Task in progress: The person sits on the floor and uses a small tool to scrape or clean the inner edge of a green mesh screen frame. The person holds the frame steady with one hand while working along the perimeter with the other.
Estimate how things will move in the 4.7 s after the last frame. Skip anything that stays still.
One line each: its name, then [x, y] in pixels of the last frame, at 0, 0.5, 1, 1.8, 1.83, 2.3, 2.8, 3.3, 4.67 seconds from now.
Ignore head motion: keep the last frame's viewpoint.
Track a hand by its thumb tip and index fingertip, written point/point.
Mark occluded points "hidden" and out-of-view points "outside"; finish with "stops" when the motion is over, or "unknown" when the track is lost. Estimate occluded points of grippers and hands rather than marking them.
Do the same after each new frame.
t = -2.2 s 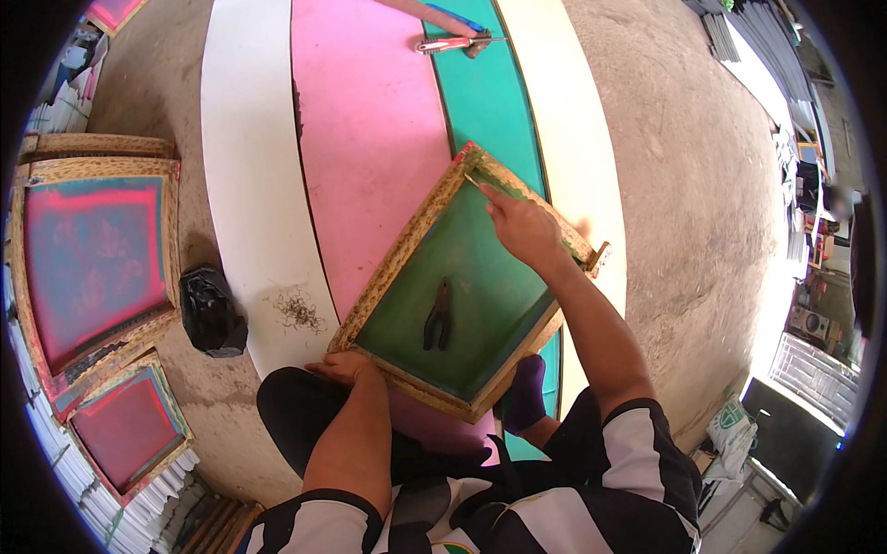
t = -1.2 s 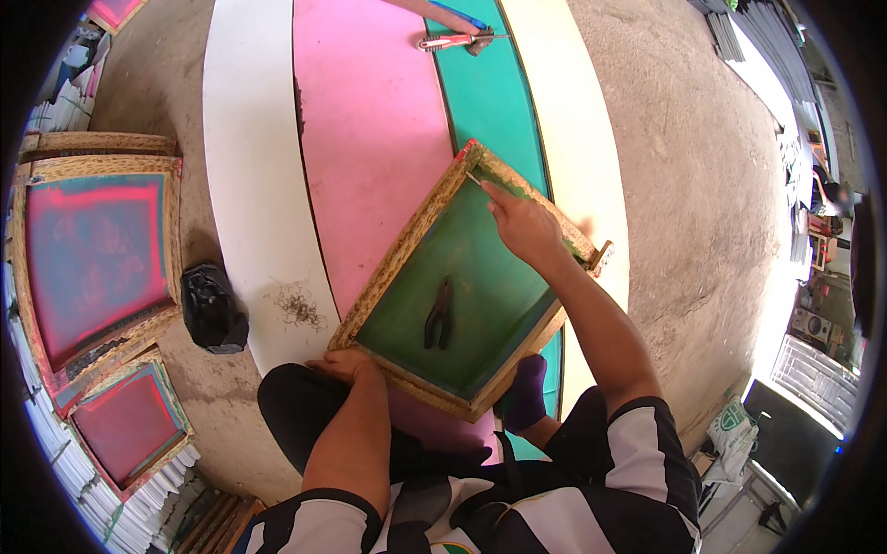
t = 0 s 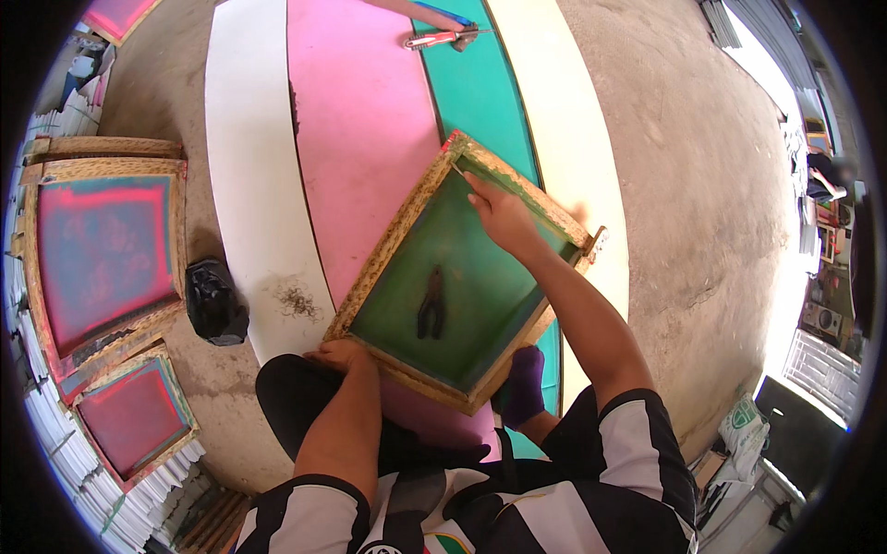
left hand: [331, 348]/[324, 352] [330, 349]/[317, 351] [324, 353]/[307, 357] [324, 351]/[307, 356] [322, 351]/[306, 356] [323, 349]/[309, 356] [323, 352]/[309, 357] [326, 352]/[309, 358] [335, 355]/[320, 356]
right hand: [469, 198]/[468, 172] [475, 192]/[471, 168] [471, 189]/[465, 180] [468, 177]/[463, 161] [467, 177]/[462, 160] [471, 205]/[467, 182] [471, 206]/[468, 185] [468, 206]/[467, 185] [464, 207]/[465, 185]

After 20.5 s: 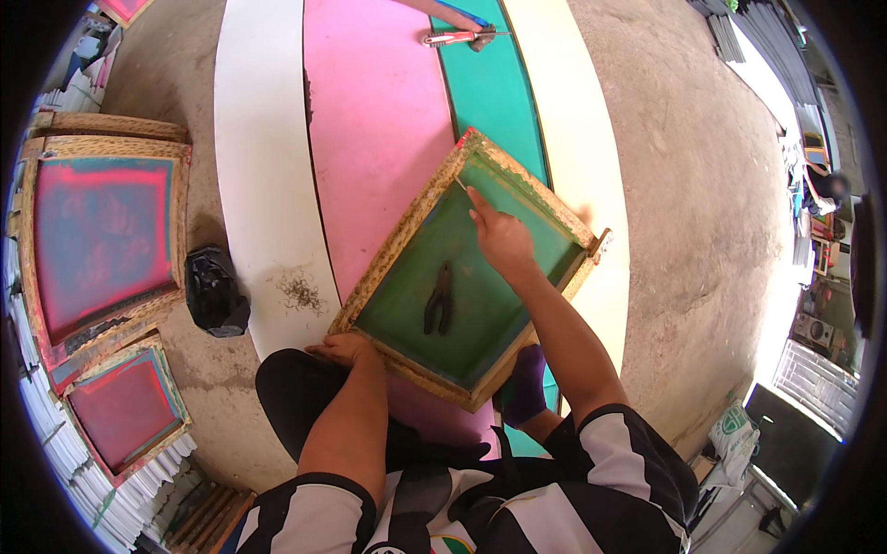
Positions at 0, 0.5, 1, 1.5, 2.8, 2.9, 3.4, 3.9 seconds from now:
right hand: [473, 215]/[478, 187] [481, 201]/[469, 196] [470, 226]/[466, 203] [466, 227]/[465, 206] [475, 217]/[470, 197] stops

